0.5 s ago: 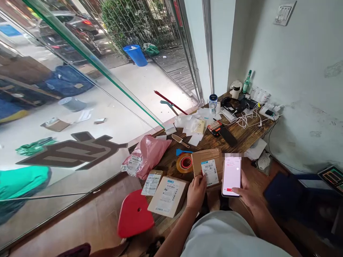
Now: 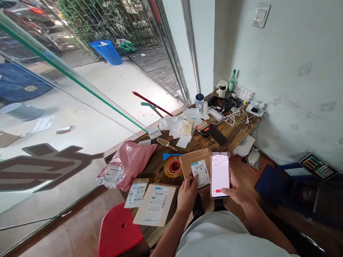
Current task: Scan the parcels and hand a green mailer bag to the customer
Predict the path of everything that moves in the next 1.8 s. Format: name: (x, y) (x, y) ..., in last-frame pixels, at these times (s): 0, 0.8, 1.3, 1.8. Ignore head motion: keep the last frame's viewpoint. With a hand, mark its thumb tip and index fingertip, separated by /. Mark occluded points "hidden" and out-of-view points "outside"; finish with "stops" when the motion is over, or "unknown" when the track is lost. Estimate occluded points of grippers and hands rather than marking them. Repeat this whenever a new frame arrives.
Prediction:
smartphone: (220, 175) (223, 177) (219, 184) (218, 187)
left hand: (195, 183)/(198, 176) (195, 184)/(200, 172) (204, 171)/(211, 171) (209, 172)/(212, 172)
right hand: (220, 191)/(219, 167) (223, 192)/(223, 168) (224, 187)/(218, 175) (227, 179)/(217, 178)

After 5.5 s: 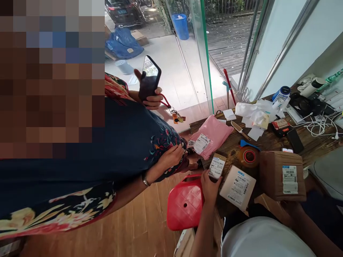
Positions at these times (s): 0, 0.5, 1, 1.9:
left hand: (217, 176)/(210, 170) (218, 175)/(215, 170) (226, 181)/(216, 171) (237, 186)/(229, 178)

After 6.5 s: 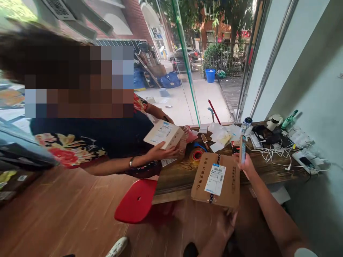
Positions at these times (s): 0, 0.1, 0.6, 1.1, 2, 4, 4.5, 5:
smartphone: (242, 151) (252, 158) (246, 205) (233, 219) (221, 228) (228, 200) (229, 201) (230, 201)
wide brown box with printed text: (217, 180) (222, 176) (227, 172) stops
left hand: (228, 205)/(229, 202) (234, 202)/(234, 202) (242, 204)/(241, 197) (224, 213)/(225, 206) (210, 204)/(211, 217) (210, 208)/(215, 195) (213, 197)/(218, 192) (219, 178)/(223, 184)
right hand: (237, 163)/(239, 152) (249, 173)/(249, 160) (243, 230)/(244, 198) (240, 209)/(231, 206) (231, 215)/(220, 214) (237, 186)/(226, 188) (238, 185)/(225, 186) (239, 185)/(227, 184)

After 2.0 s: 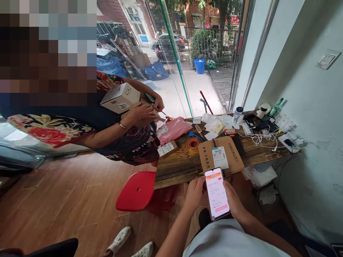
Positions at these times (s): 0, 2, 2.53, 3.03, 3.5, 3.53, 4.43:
smartphone: (217, 193) (221, 172) (222, 173) stops
left hand: (206, 176)/(208, 186) (206, 184)/(210, 174) (208, 173)/(212, 170) (213, 155)/(217, 160) (216, 152)/(218, 159) (216, 152)/(218, 159) unknown
right hand: (224, 181)/(215, 185) (228, 160)/(219, 164) (229, 159)/(218, 163) (230, 159)/(220, 162) (227, 162)/(223, 161) (227, 164)/(223, 162) (232, 160)/(221, 161)

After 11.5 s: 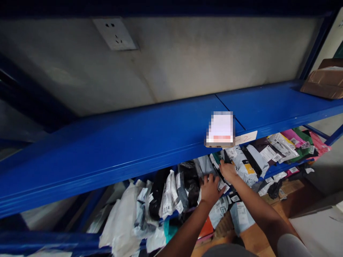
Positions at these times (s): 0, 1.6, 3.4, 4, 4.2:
green mailer bag: (217, 159) (251, 184) hidden hidden hidden
left hand: (223, 187)/(218, 180) (229, 194)/(231, 183) unknown
right hand: (219, 166)/(220, 164) (267, 193)/(270, 196) unknown

